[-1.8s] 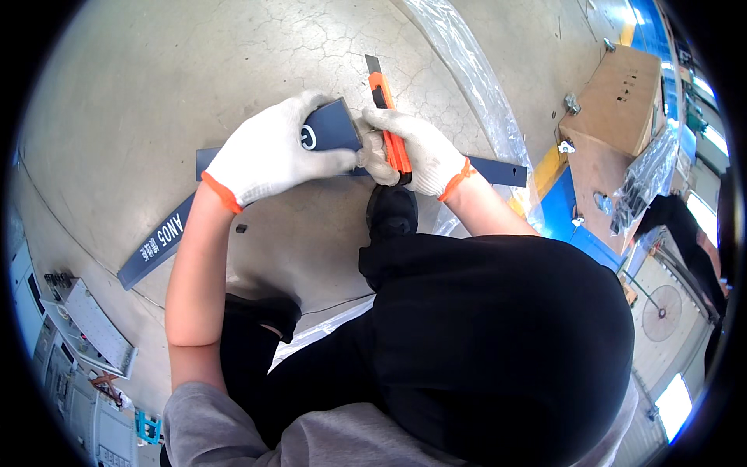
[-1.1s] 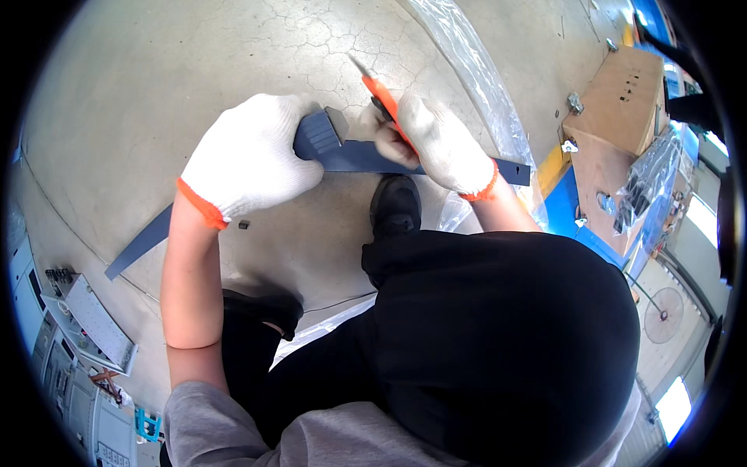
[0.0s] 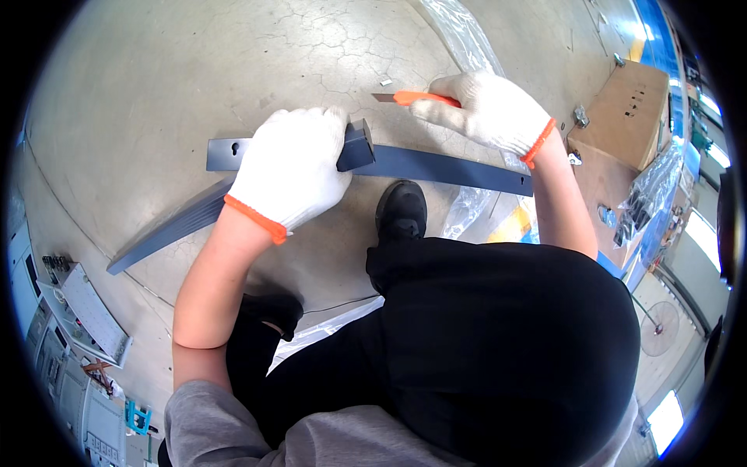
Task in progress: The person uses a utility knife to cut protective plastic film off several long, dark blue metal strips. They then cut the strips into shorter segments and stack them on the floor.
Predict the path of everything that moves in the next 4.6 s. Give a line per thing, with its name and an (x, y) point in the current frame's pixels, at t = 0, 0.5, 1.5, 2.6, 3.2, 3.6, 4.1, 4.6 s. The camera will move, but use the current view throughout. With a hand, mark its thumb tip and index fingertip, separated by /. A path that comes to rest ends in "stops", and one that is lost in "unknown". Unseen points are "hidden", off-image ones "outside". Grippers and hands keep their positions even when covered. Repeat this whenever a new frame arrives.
orange utility knife: (420, 99) (382, 123) (565, 86) (414, 42) (412, 38) (390, 64) (435, 131) (422, 106)
long dark blue metal strip with white lettering: (222, 196) (218, 191) (312, 124) (170, 125) (192, 102) (179, 119) (193, 136) (200, 154)
left hand: (332, 160)/(335, 136) (365, 168)/(348, 136) (290, 159)/(273, 120) (116, 140)/(126, 126) (127, 119)/(129, 128) (307, 127)/(316, 55) (314, 151)/(326, 94) (328, 152)/(331, 96)
right hand: (413, 110)/(448, 117) (371, 145)/(373, 141) (570, 69)/(551, 73) (396, 55)/(368, 37) (367, 72)/(373, 64) (358, 97)/(372, 108) (428, 151)/(446, 122) (413, 124)/(445, 115)

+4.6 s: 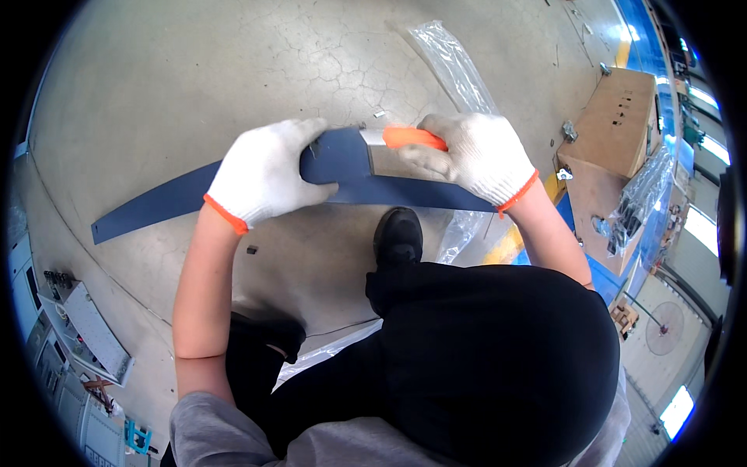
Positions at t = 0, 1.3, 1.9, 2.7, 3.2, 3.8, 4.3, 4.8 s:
orange utility knife: (411, 139) (425, 165) (427, 170) (447, 177) (449, 177) (458, 135) (449, 182) (463, 131)
long dark blue metal strip with white lettering: (208, 187) (214, 212) (220, 212) (224, 211) (229, 215) stops
left hand: (326, 186)/(327, 133) (332, 209)/(332, 171) (333, 215)/(336, 176) (332, 195)/(320, 175) (335, 199)/(324, 184) stops
right hand: (403, 157)/(433, 146) (420, 185)/(440, 154) (425, 182)/(446, 154) (439, 205)/(450, 168) (441, 205)/(464, 179) (452, 155)/(475, 156) (438, 210)/(468, 184) (458, 141)/(488, 149)

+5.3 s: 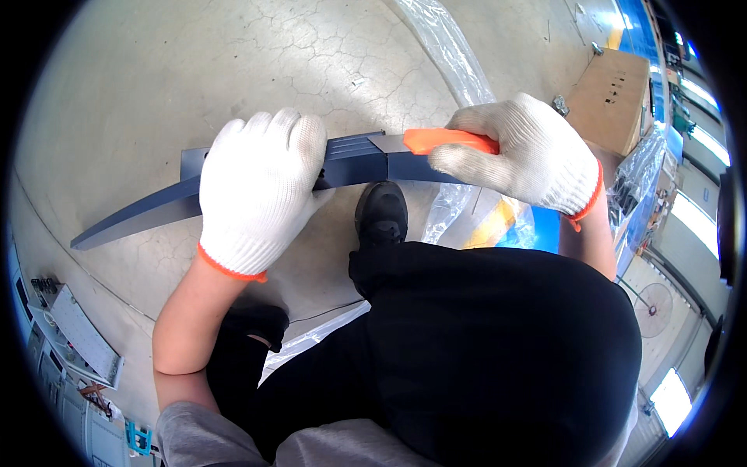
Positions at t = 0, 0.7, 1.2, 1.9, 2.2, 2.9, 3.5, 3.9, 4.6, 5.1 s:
orange utility knife: (444, 140) (388, 116) (411, 73) (414, 131) (419, 137) (419, 181) (401, 154) (421, 119) (387, 89) (387, 89)
long dark blue metal strip with white lettering: (194, 196) (191, 191) (177, 191) (185, 197) (188, 199) (193, 199) (196, 204) (162, 213) (186, 212) (345, 165)
left hand: (315, 175)/(300, 156) (309, 175)/(298, 141) (299, 162)/(294, 105) (300, 165)/(292, 123) (306, 167)/(298, 128) (305, 165)/(294, 137) (309, 179)/(299, 150) (273, 145)/(253, 109) (297, 154)/(279, 97) (236, 270)/(261, 242)
right hand: (432, 159)/(470, 149) (376, 114)/(381, 166) (417, 71)/(385, 99) (427, 137)/(435, 132) (429, 140)/(448, 141) (430, 181)/(453, 176) (414, 160)/(438, 160) (431, 121)/(439, 127) (313, 133)/(303, 97) (547, 81)/(508, 27)

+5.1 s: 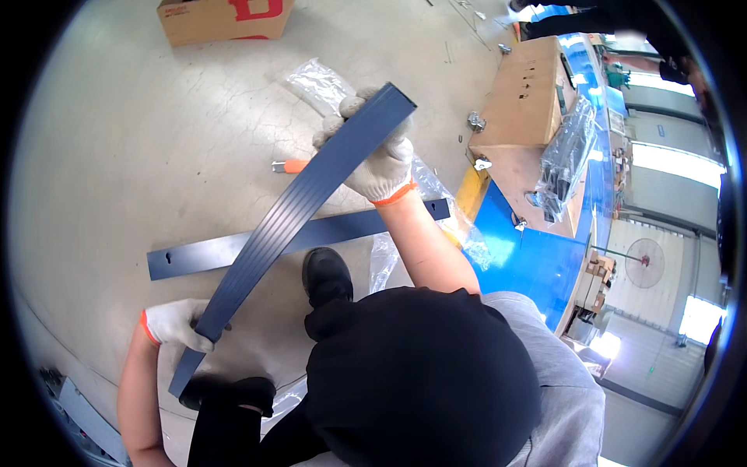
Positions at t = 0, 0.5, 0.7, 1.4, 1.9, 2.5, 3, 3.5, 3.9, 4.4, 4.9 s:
long dark blue metal strip with white lettering: (263, 251) (148, 153) hidden (326, 120) (389, 135) outside (438, 17) (473, 88) (504, 121) (604, 59) (317, 9)
left hand: (209, 347)/(225, 321) (153, 213)/(138, 156) unknown
right hand: (412, 124)/(365, 89) (261, 174)/(267, 113) (273, 161)/(266, 148) (580, 71)/(551, 47) (683, 209)/(672, 96) unknown

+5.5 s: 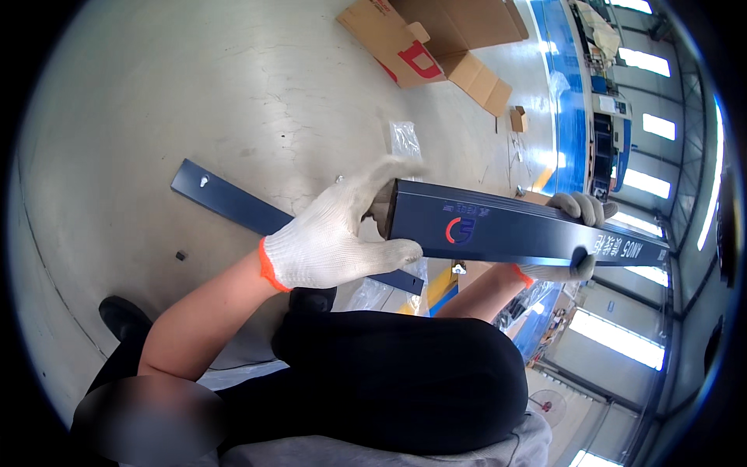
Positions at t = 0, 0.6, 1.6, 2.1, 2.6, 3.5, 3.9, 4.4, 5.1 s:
orange utility knife: (341, 180) (341, 180) (341, 180) (341, 180) (359, 198) (502, 219) (449, 199) (451, 203) (428, 189)
long dark blue metal strip with white lettering: (549, 233) (511, 227) (498, 237) (431, 169) (377, 158) (387, 158) (372, 192) (379, 193) (400, 239)
left hand: (401, 253)/(415, 167) (384, 244)/(438, 139) (393, 260)/(399, 99) (333, 133)/(304, 100) (317, 89)/(313, 85) (361, 115)/(352, 109) (392, 207)/(381, 179) (393, 227)/(394, 189) (413, 256)/(411, 214)
right hand: (598, 262)/(613, 216) (571, 235)/(558, 220) (570, 227)/(562, 238) (517, 206)/(493, 187) (360, 201)/(375, 179) (458, 202)/(438, 191) (405, 215)/(405, 157) (405, 230)/(406, 169) (418, 206)/(408, 164)

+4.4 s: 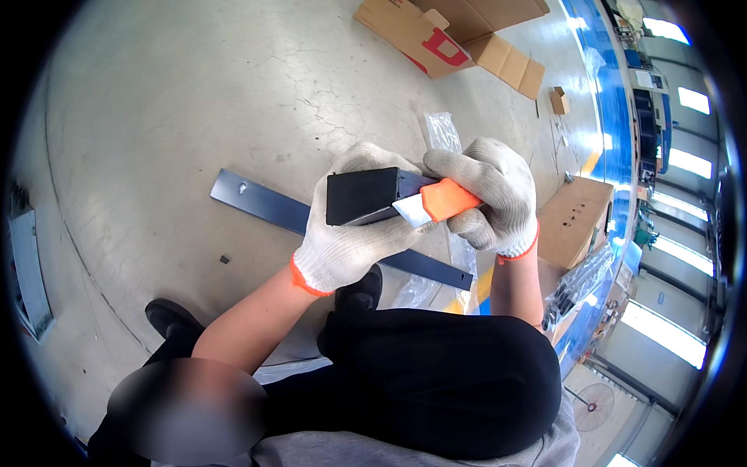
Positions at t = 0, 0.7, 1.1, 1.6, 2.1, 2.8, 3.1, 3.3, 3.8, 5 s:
orange utility knife: (446, 200) (420, 194) (475, 226) (475, 238) (561, 161) (437, 219) (430, 213) (433, 213) (442, 214) (478, 270)
long dark blue metal strip with white lettering: (403, 189) (429, 236) (424, 228) (423, 233) (446, 248) (379, 204) (388, 240) (392, 246) (399, 248) (441, 247)
left hand: (421, 224)/(418, 184) (443, 254)/(438, 210) (444, 259)/(440, 207) (447, 268)/(440, 215) (444, 273)/(452, 231) (406, 237)/(417, 205) (422, 257)/(441, 212) (418, 259)/(424, 199) (432, 270)/(426, 196) (462, 274)/(460, 222)
right hand: (432, 226)/(431, 162) (442, 200)/(430, 157) (457, 252)/(451, 189) (447, 280)/(455, 193) (502, 160)/(488, 149) (418, 244)/(428, 212) (408, 239)/(437, 202) (407, 240)/(442, 207) (414, 242)/(449, 209) (463, 300)/(480, 240)

